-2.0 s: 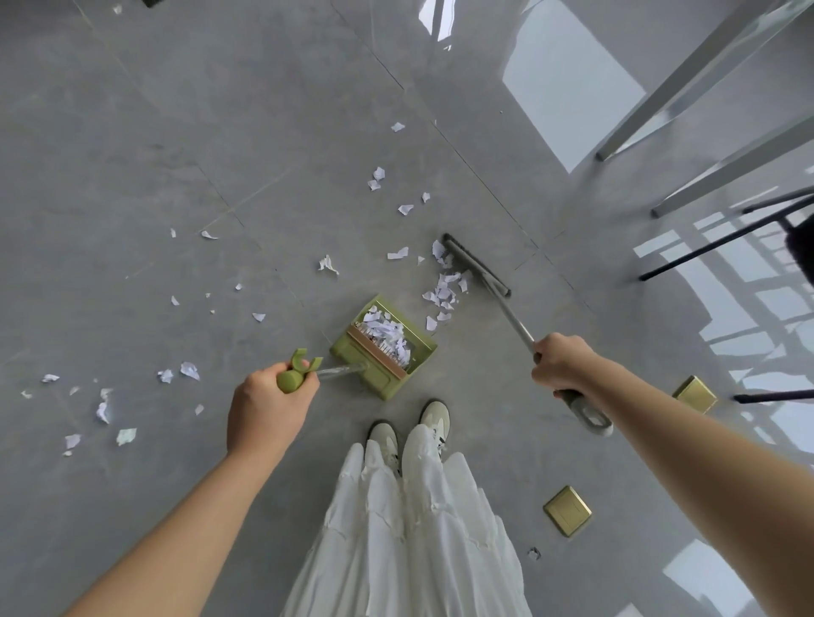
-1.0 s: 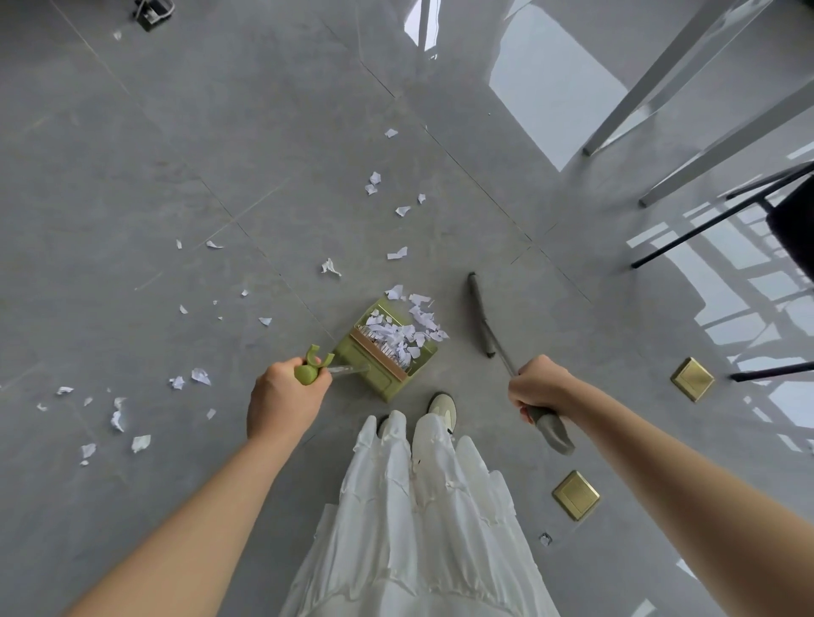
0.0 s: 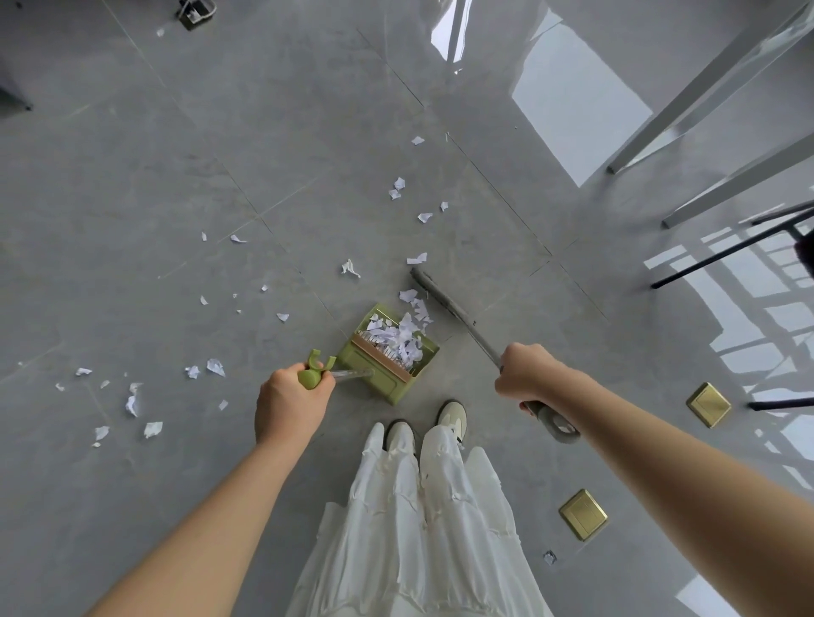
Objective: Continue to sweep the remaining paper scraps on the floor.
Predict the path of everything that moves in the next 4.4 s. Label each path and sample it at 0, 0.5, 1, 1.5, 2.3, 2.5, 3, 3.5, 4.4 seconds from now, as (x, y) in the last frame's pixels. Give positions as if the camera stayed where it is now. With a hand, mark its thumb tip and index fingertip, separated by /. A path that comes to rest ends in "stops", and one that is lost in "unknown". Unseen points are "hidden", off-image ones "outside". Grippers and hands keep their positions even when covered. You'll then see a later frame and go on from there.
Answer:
green long-handled dustpan: (379, 366) (377, 370) (381, 372) (366, 368) (276, 233) (304, 197) (343, 136) (300, 93) (266, 39)
gray broom: (468, 326) (442, 356) (464, 356) (469, 338) (463, 277) (494, 220) (476, 130) (419, 112) (412, 26)
heap of white paper scraps: (396, 338) (392, 347) (393, 347) (369, 342) (270, 200) (297, 163) (336, 105) (290, 63) (249, 4)
left hand: (325, 370)/(316, 395) (328, 375)/(318, 399) (328, 376)/(321, 400) (291, 356)/(287, 385) (206, 235)/(214, 260) (219, 206)/(229, 232) (276, 157)/(286, 188) (236, 112)/(249, 132) (222, 72)/(241, 99)
right hand: (513, 376)/(510, 381) (525, 415)/(519, 418) (507, 415)/(508, 415) (552, 399)/(543, 402) (499, 302)/(501, 292) (523, 238)/(525, 225) (500, 155)/(500, 160) (464, 124)/(469, 125) (440, 43)/(444, 40)

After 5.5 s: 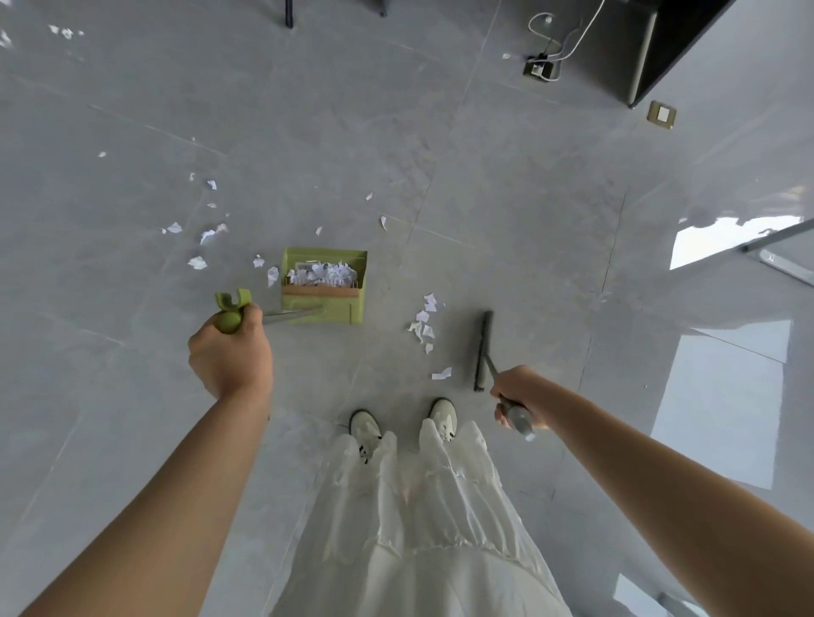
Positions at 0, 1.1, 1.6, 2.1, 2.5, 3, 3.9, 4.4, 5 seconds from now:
green long-handled dustpan: (322, 300) (181, 304) (203, 251) (212, 217) (222, 201) (231, 200) (160, 179) (40, 165) outside
gray broom: (488, 363) (334, 294) (326, 250) (329, 173) (400, 146) (364, 161) (356, 174) (184, 144) (191, 94)
heap of white paper scraps: (323, 275) (176, 280) (194, 228) (200, 194) (209, 179) (220, 178) (147, 157) (27, 143) outside
left hand: (246, 310)/(248, 339) (89, 333)/(105, 360) (111, 294)/(125, 324) (127, 253)/(145, 281) (136, 242)/(153, 272) (150, 236)/(170, 271) (68, 218)/(92, 250) outside outside
right hand: (502, 397)/(500, 396) (351, 324)/(345, 318) (339, 277)/(335, 267) (355, 205)/(355, 201) (407, 176)/(408, 180) (398, 178)/(400, 181) (368, 201)/(363, 197) (196, 161)/(181, 148) (210, 111)/(208, 109)

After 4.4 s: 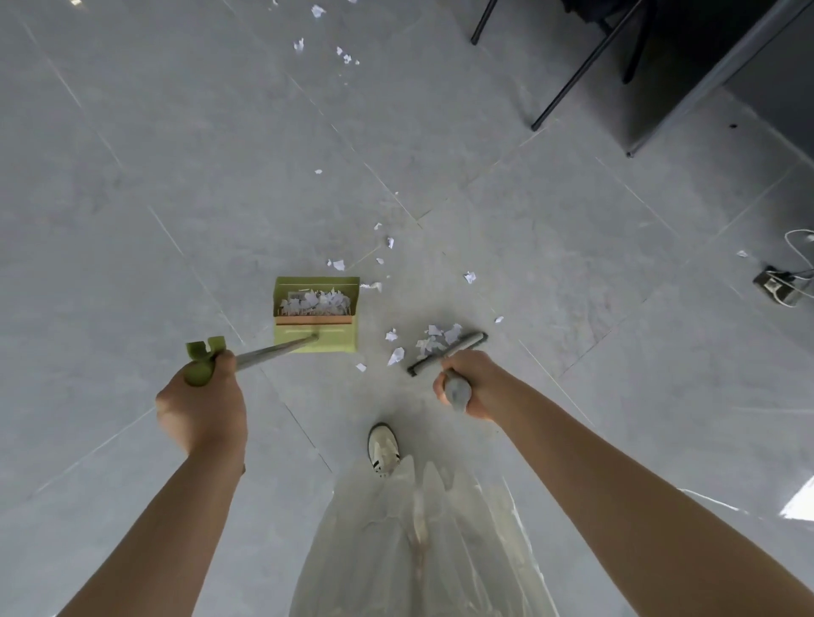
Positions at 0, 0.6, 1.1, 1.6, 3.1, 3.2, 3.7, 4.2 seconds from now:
green long-handled dustpan: (315, 328) (278, 295) (290, 289) (264, 285) (195, 243) (177, 229) (123, 191) (147, 182)
gray broom: (448, 356) (475, 294) (468, 297) (395, 279) (341, 239) (311, 244) (267, 220) (325, 184)
heap of white paper scraps: (317, 303) (276, 269) (285, 263) (256, 258) (180, 216) (164, 203) (111, 165) (139, 159)
left hand: (221, 352)/(217, 390) (185, 315)/(191, 350) (197, 321)/(206, 353) (178, 323)/(193, 353) (116, 286)/(132, 312) (98, 267)/(114, 294) (40, 222)/(53, 249) (68, 198)/(78, 221)
right hand: (447, 375)/(444, 365) (486, 325)/(483, 316) (477, 315)/(472, 308) (429, 315)/(428, 313) (394, 253)/(393, 258) (375, 253)/(375, 257) (321, 222)/(325, 227) (375, 186)/(385, 193)

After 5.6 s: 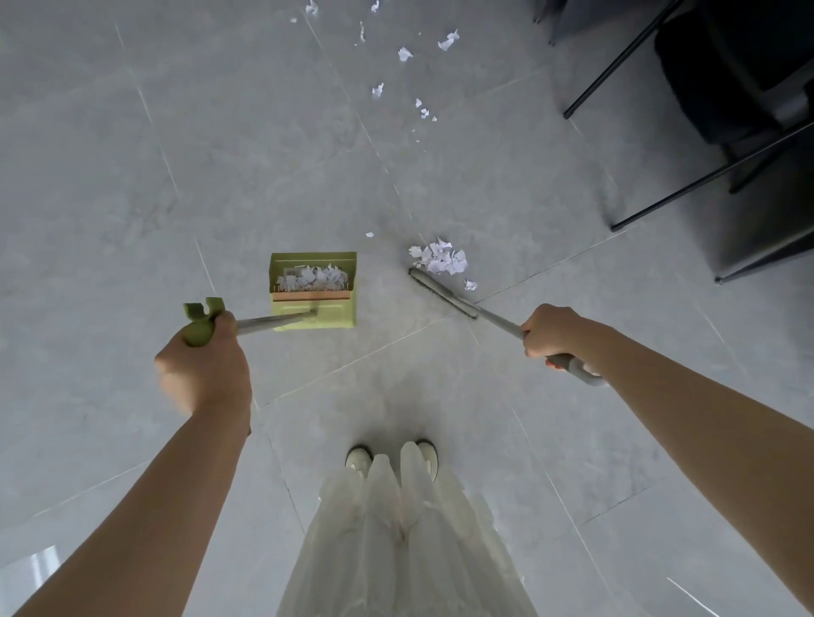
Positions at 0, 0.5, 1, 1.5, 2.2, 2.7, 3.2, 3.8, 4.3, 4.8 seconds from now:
green long-handled dustpan: (313, 304) (310, 252) (273, 178) (263, 169) (275, 157) (270, 173) (264, 182) (270, 182) (279, 172) (295, 113)
gray broom: (477, 309) (523, 309) (413, 197) (354, 141) (323, 153) (344, 140) (337, 166) (358, 156) (346, 163) (418, 115)
heap of white paper scraps: (313, 279) (310, 226) (282, 157) (275, 155) (299, 164) (301, 193) (301, 193) (301, 193) (301, 193) (309, 138)
left hand: (220, 312)/(221, 348) (219, 248)/(219, 280) (190, 183)/(173, 198) (203, 171)/(185, 180) (221, 158)/(213, 170) (210, 176)/(202, 187) (207, 190)/(196, 198) (212, 189)/(204, 202) (227, 173)/(221, 182) (234, 100)/(233, 113)
right hand: (539, 346)/(535, 348) (556, 322)/(547, 318) (428, 218)/(422, 205) (361, 164)/(359, 152) (369, 175)/(366, 187) (386, 166)/(384, 174) (376, 202)/(373, 203) (403, 187)/(400, 198) (397, 187)/(395, 196) (444, 145)/(445, 144)

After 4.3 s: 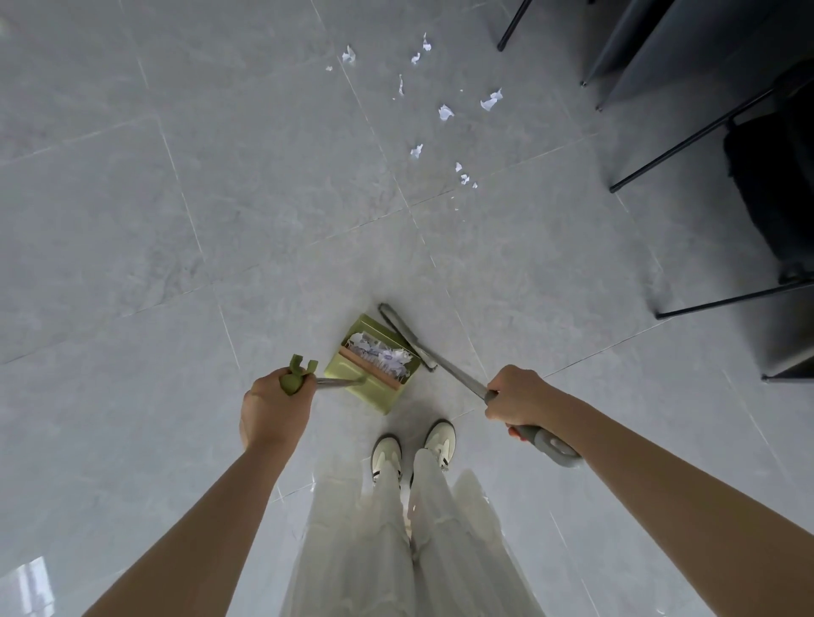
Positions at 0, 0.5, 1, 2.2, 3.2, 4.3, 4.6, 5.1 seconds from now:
green long-handled dustpan: (366, 374) (390, 314) (385, 181) (364, 13) outside outside outside outside
gray broom: (439, 360) (522, 307) (543, 268) (449, 19) outside outside outside outside
heap of white paper scraps: (379, 355) (385, 299) (384, 184) (364, 49) outside outside outside outside
left hand: (307, 375)/(305, 398) (322, 300)/(325, 326) (322, 176)/(324, 196) (310, 20)/(311, 22) outside outside outside outside
right hand: (503, 406)/(498, 413) (553, 349)/(556, 350) (550, 290)/(544, 278) (461, 44)/(466, 28) outside outside outside outside

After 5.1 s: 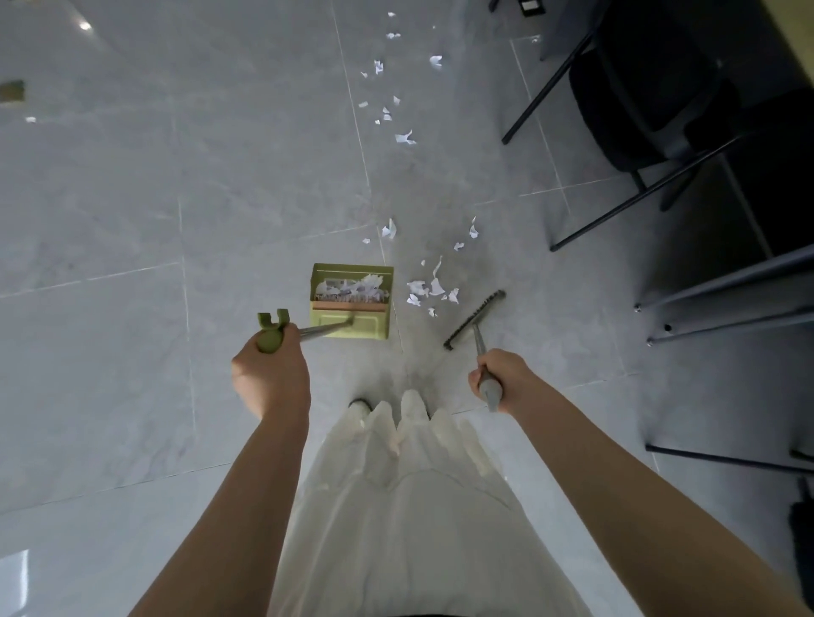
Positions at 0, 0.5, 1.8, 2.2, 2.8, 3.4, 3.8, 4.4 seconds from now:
green long-handled dustpan: (350, 314) (323, 249) (252, 95) (264, 97) (315, 102) (347, 87) (344, 55) outside
gray broom: (478, 336) (442, 306) (321, 183) (352, 159) (402, 166) (471, 146) (495, 148) (407, 78)
heap of white paper scraps: (351, 290) (324, 225) (250, 69) (263, 71) (316, 78) (350, 64) (347, 32) outside
left hand: (288, 327)/(291, 349) (266, 257)/(263, 275) (200, 115)/(204, 128) (214, 114)/(218, 120) (267, 113)/(269, 123) (294, 90)/(299, 106) (292, 58)/(295, 71) (254, 4)/(252, 7)
right hand: (480, 372)/(483, 362) (438, 331)/(442, 316) (353, 208)/(354, 214) (386, 185)/(388, 183) (439, 193)/(445, 200) (500, 172)/(504, 180) (505, 171)/(503, 163) (412, 80)/(414, 72)

